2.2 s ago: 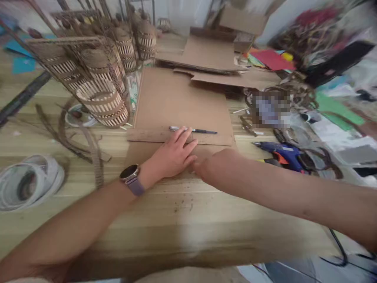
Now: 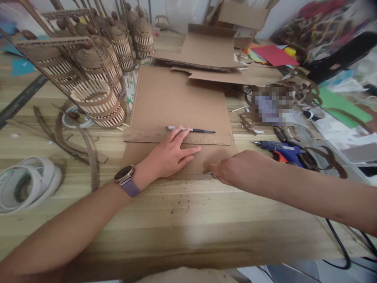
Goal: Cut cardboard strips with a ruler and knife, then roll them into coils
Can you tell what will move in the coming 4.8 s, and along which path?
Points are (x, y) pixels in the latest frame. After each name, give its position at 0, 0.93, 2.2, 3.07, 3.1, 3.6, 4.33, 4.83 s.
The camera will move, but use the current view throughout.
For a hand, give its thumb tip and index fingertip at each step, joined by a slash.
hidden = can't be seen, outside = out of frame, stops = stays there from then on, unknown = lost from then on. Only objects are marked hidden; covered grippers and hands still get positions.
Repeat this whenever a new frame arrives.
yellow utility knife: (210, 174) (226, 174) (244, 173) (252, 174) (253, 174) (263, 174) (200, 174) (196, 173)
right hand: (223, 172)/(214, 171) (241, 170)/(227, 169) (251, 172)/(239, 168) (254, 175)/(256, 175) (254, 175)/(256, 175) (261, 176)/(267, 179) (202, 174)/(205, 169) (204, 172)/(200, 169)

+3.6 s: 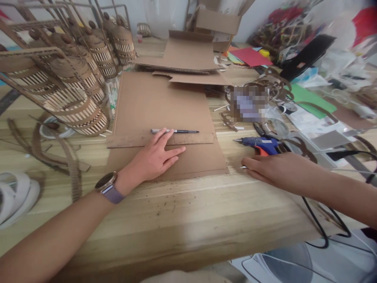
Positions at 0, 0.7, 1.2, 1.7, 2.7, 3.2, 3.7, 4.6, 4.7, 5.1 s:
yellow utility knife: (245, 167) (186, 173) (182, 173) (183, 173) (208, 171) (223, 169) (232, 169) (237, 168) stops
right hand: (243, 170)/(249, 172) (187, 174)/(191, 169) (190, 171)/(187, 168) (198, 170)/(188, 173) (216, 168)/(211, 169) (230, 167)/(227, 167) (235, 167)/(234, 168) (238, 169)/(235, 169) (238, 169)/(237, 170) (239, 169)/(243, 173)

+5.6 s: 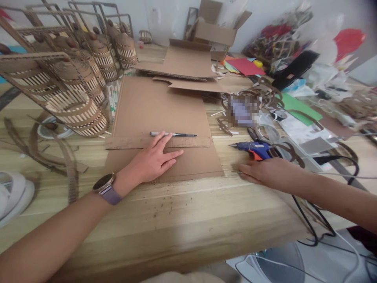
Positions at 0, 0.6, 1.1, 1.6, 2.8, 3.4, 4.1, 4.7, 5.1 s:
yellow utility knife: (242, 173) (183, 174) (178, 175) (177, 174) (234, 171) (189, 175) (174, 175) (220, 172) (240, 169)
right hand: (242, 173)/(240, 171) (183, 175)/(188, 172) (183, 175)/(184, 172) (190, 175)/(185, 175) (238, 169)/(236, 170) (189, 176)/(194, 173) (190, 175)/(183, 176) (223, 170)/(221, 168) (236, 174)/(240, 169)

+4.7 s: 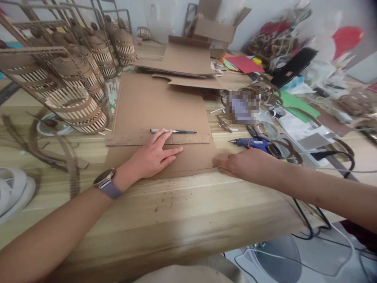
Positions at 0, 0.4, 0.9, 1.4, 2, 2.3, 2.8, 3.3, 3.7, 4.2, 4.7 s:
yellow utility knife: (220, 167) (239, 164) (203, 174) (210, 163) (165, 170) (163, 170) (167, 170) (172, 170) (180, 169) (189, 167) (210, 157)
large flat cardboard sheet: (162, 119) (162, 119) (163, 121) (170, 120) stops
left hand: (174, 156)/(182, 149) (174, 156)/(182, 150) (162, 151)/(168, 142) (161, 150)/(163, 135) (170, 154)/(171, 136) (170, 153)/(171, 136) (169, 154)/(176, 143) stops
right hand: (223, 166)/(220, 164) (235, 169)/(239, 165) (211, 172)/(196, 166) (206, 166)/(204, 158) (174, 167)/(170, 165) (176, 165)/(169, 167) (176, 163)/(170, 169) (183, 165)/(180, 171) (190, 164)/(186, 167) (196, 164)/(193, 166) (206, 161)/(203, 162)

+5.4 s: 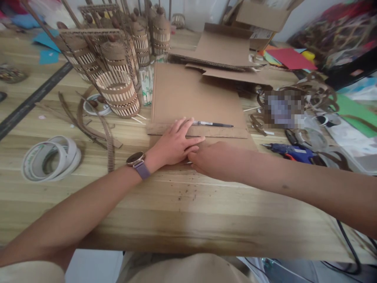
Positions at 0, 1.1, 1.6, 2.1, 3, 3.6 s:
yellow utility knife: (191, 163) (235, 163) (198, 162) (189, 163) (223, 163) hidden
left hand: (196, 147)/(203, 139) (195, 147)/(203, 140) (196, 147)/(203, 140) (195, 147)/(203, 140) (196, 148)/(204, 140) (186, 141)/(192, 135)
right hand: (201, 161)/(195, 161) (237, 163)/(235, 164) (200, 164)/(203, 162) (202, 160)/(193, 162) (231, 162)/(228, 164) unknown

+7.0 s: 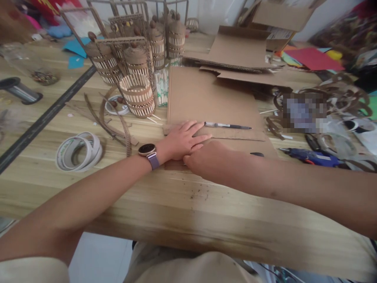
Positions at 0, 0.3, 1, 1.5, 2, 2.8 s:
yellow utility knife: (186, 164) (191, 164) (213, 165) (190, 164) (187, 164) (219, 162)
left hand: (200, 146)/(209, 136) (202, 146)/(210, 136) (203, 146)/(210, 136) (203, 146)/(210, 135) (203, 146)/(210, 136) (208, 147)/(214, 137)
right hand: (202, 161)/(196, 164) (208, 161)/(200, 164) (221, 164)/(218, 166) (203, 160)/(195, 162) (203, 161)/(195, 165) (219, 163)/(223, 165)

